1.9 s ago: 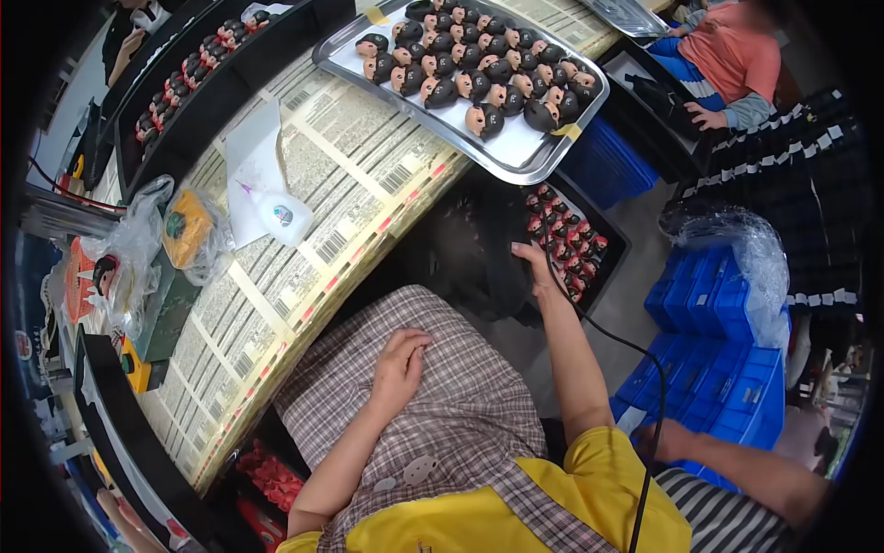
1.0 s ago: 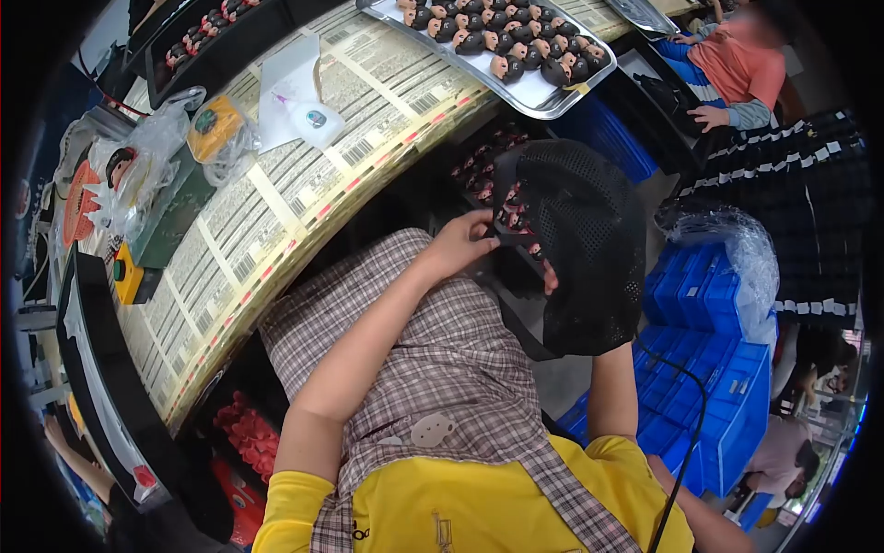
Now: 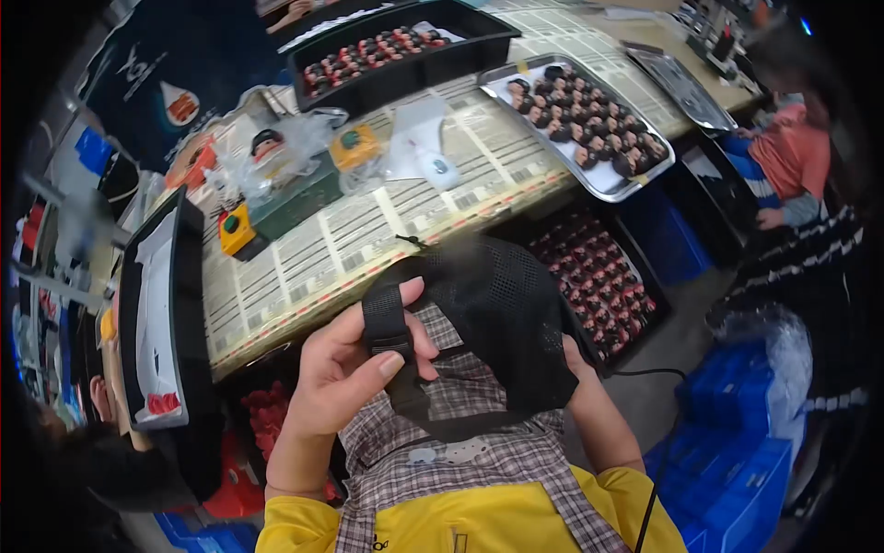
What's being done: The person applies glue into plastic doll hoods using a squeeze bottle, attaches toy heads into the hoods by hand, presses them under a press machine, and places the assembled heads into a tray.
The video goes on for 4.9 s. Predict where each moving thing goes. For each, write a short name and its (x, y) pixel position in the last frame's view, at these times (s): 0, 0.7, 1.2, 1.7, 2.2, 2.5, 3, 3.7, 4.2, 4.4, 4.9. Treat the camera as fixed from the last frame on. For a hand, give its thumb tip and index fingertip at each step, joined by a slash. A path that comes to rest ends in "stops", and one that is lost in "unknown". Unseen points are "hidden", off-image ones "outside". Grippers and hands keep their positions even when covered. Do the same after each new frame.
black mesh cap with straps: (490, 321) (559, 244) hidden hidden hidden hidden hidden hidden hidden hidden hidden
white glue squeeze bottle: (438, 169) (438, 169) (438, 169) (438, 169) (438, 169) (438, 169) (438, 169) (433, 157) (453, 143) (469, 142) (467, 143)
left hand: (400, 359)/(407, 280) (541, 243)/(533, 232) (521, 245)/(517, 232) (498, 257)/(493, 236) (431, 351)/(435, 334) (388, 357)/(393, 335) (291, 339)/(289, 313) (104, 347)/(97, 328) unknown
right hand: (534, 333)/(511, 329) (561, 262)/(584, 251) (527, 249)/(542, 236) (549, 337)/(563, 317) (567, 342)/(579, 334) (612, 283)/(620, 277) (435, 163)/(442, 134) (437, 167)/(430, 136) (450, 156)/(452, 134) (460, 151)/(465, 130) (456, 155)/(460, 132)

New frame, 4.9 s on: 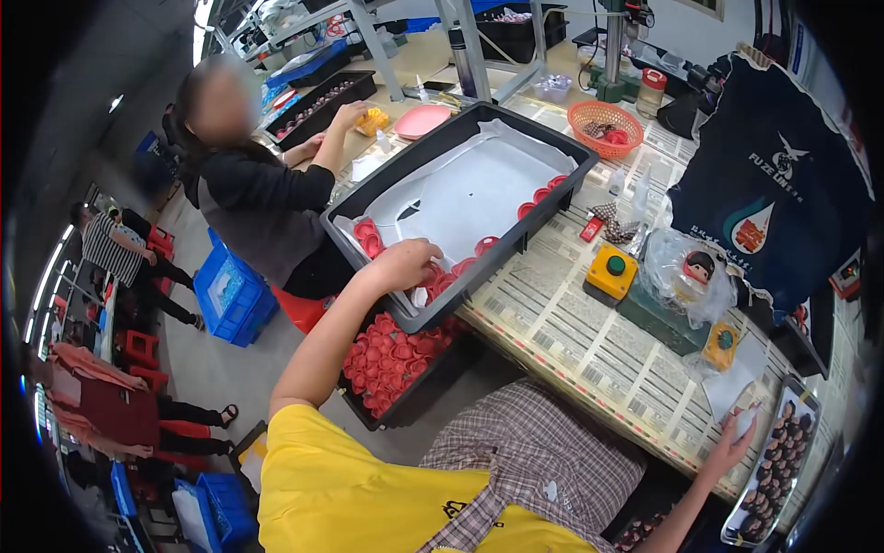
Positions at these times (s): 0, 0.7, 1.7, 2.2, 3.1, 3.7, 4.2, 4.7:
white glue squeeze bottle: (743, 423) (744, 423) (722, 454) (697, 447) (712, 442) (733, 414) (735, 427) (711, 443)
red plastic doll hood: (430, 274) (554, 322) (694, 396) (685, 408) (691, 394) (667, 391) (673, 381) (684, 382)
left hand: (429, 272)/(437, 257) (561, 324)/(573, 302) (690, 378)/(699, 383) (689, 380)/(694, 391) (690, 401)/(701, 378) (671, 385)/(680, 372) (672, 369)/(681, 366) (681, 358)/(694, 362)
right hand: (733, 420)/(749, 408) (735, 421)/(746, 409) (710, 461)/(729, 441) (688, 456)/(709, 430) (700, 450)/(723, 426) (723, 416)/(737, 405) (725, 429)/(741, 419) (705, 451)/(722, 442)

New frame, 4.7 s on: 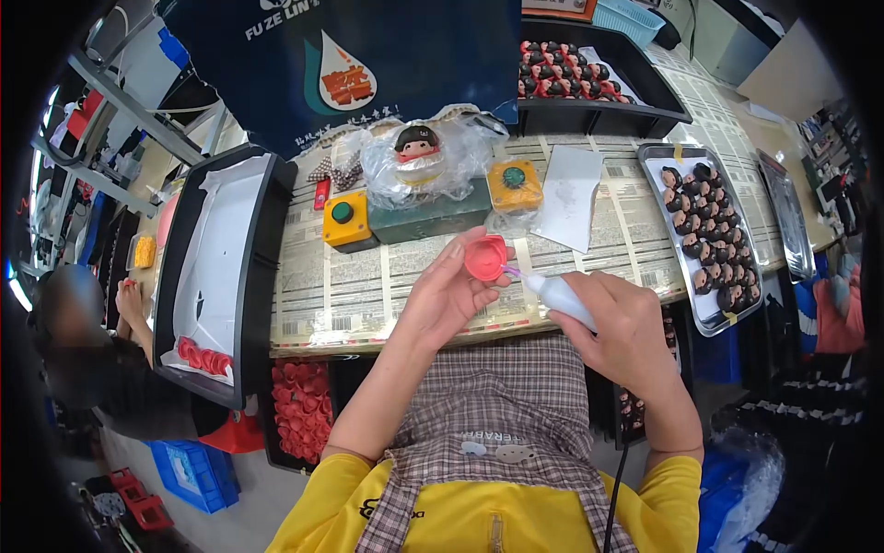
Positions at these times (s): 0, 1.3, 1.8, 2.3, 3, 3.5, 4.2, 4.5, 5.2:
white glue squeeze bottle: (561, 297) (538, 298) (532, 306) (545, 308) (549, 298) (549, 297) (536, 312) (531, 312) (593, 221)
left hand: (455, 242)/(484, 229) (463, 253)/(491, 237) (469, 253)/(495, 238) (467, 252)/(486, 232) (465, 253)/(486, 234) (461, 252)/(477, 228) (456, 250)/(478, 224) (457, 254)/(478, 224) (451, 248)/(473, 217)
right hand: (561, 312)/(573, 288) (535, 312)/(563, 311) (535, 322)/(562, 319) (543, 320)/(570, 319) (545, 313)/(571, 307) (547, 313)/(572, 307) (534, 325)/(559, 321) (531, 327)/(557, 321) (585, 231)/(595, 211)

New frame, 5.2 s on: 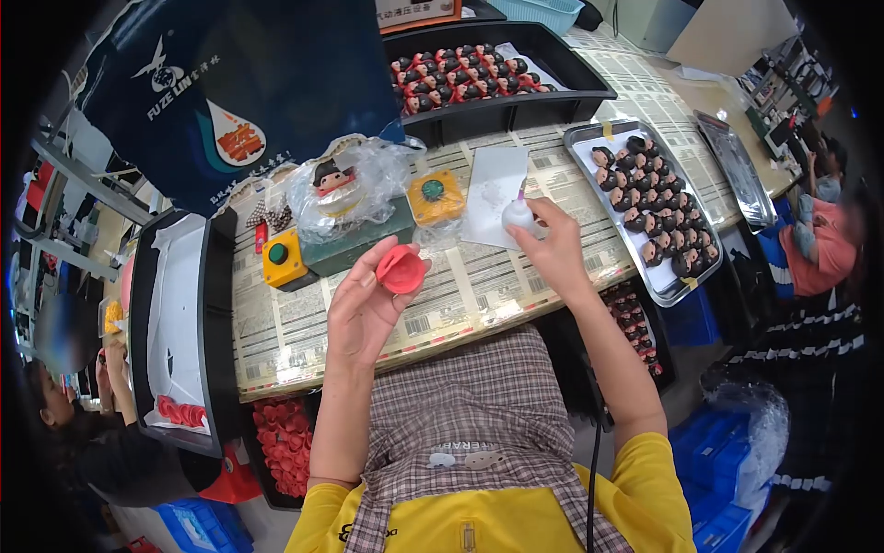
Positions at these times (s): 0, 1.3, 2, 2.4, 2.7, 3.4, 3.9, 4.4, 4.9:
white glue squeeze bottle: (519, 217) (519, 248) stops
red plastic doll hood: (401, 270) (413, 286) (434, 294) (438, 294) (443, 295) (432, 306) (287, 231) hidden hidden
black-haired doll head: (606, 178) (605, 175) (441, 302) (444, 300) (447, 301) (345, 248) (283, 214) hidden hidden
doll head with red hood: (331, 177) (331, 177) (331, 177) (331, 177) (331, 177) (331, 177) (327, 181) (352, 174) (382, 167)
left hand: (371, 272)/(392, 238) (382, 286)/(408, 258) (418, 305)/(427, 268) (427, 308)/(434, 269) (433, 312)/(441, 271) (423, 300)/(422, 283) (288, 236)/(277, 200) (291, 200)/(290, 198) (291, 203)/(292, 216)
right hand: (511, 229)/(519, 207) (610, 180)/(609, 159) (462, 323)/(460, 283) (462, 321)/(460, 285) (462, 320)/(460, 285) (438, 310)/(428, 270) (341, 194)/(326, 188) (334, 190)/(321, 189) (330, 190)/(335, 196)

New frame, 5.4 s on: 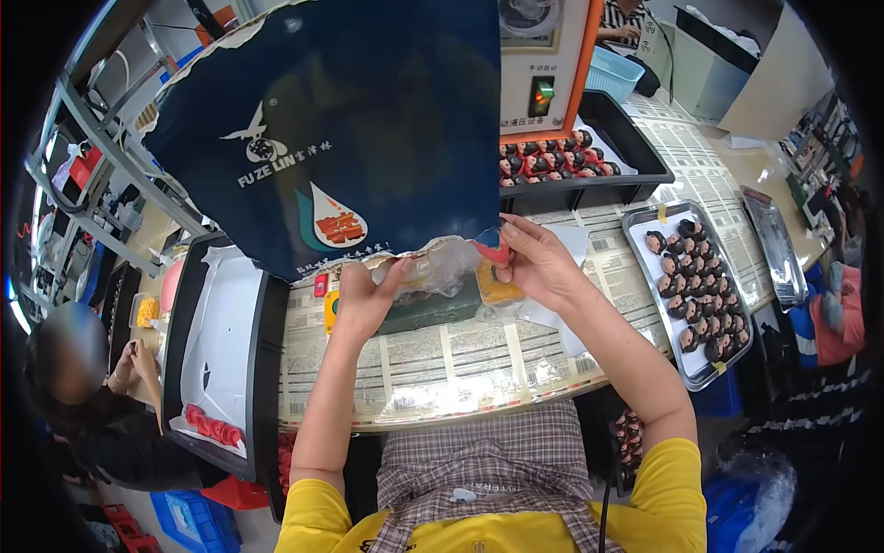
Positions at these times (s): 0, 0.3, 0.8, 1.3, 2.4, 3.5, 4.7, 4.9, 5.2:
doll head with red hood: (495, 249) (560, 177) (583, 113) (575, 110) hidden hidden hidden hidden hidden
left hand: (407, 264)/(397, 266) (400, 262)/(390, 278) (378, 301)/(377, 294) (378, 298)/(383, 286) (186, 434)/(182, 423) (239, 366)/(240, 362) (448, 517)/(452, 494) (581, 519)/(611, 492) (614, 528)/(648, 508)
right hand: (504, 223)/(485, 216) (576, 163)/(559, 162) (580, 108)/(592, 112) (551, 124)/(555, 128) (497, 302)/(482, 277) (566, 345)/(592, 314) (636, 432)/(642, 427) (613, 408)/(631, 395) (604, 394)/(632, 387)

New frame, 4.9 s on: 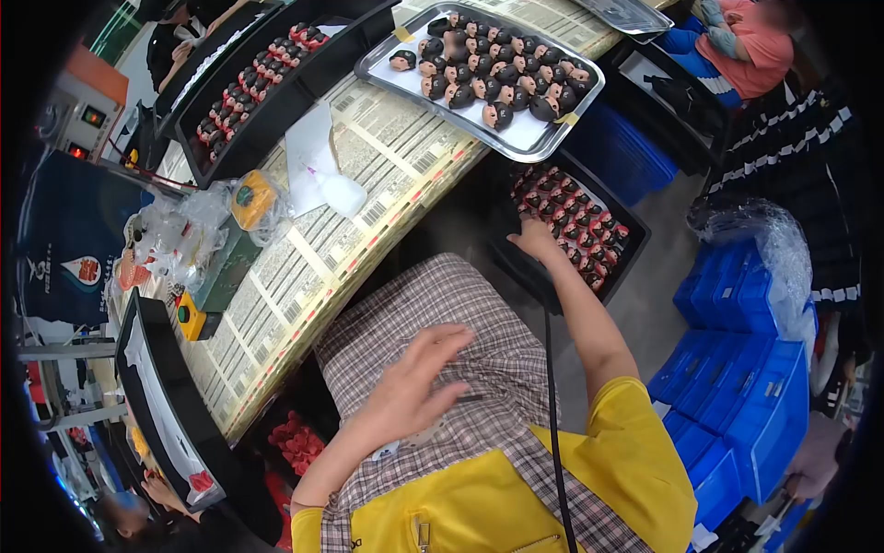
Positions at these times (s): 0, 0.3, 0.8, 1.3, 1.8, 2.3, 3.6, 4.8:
black mesh cap with straps: hidden hidden hidden hidden hidden hidden (468, 261) (293, 432)
left hand: (463, 386)/(471, 336) (545, 375)/(574, 330) (538, 318)/(546, 305) (533, 312)/(546, 293) (529, 313)/(542, 295) (520, 318)/(529, 304) (403, 326)/(398, 309) outside/(161, 477)
right hand: (511, 237)/(525, 214) (490, 230)/(519, 206) (485, 220)/(516, 193) (494, 229)/(522, 201) (488, 224)/(520, 198) (497, 226)/(524, 202) (463, 236)/(471, 226) (374, 371)/(354, 367)

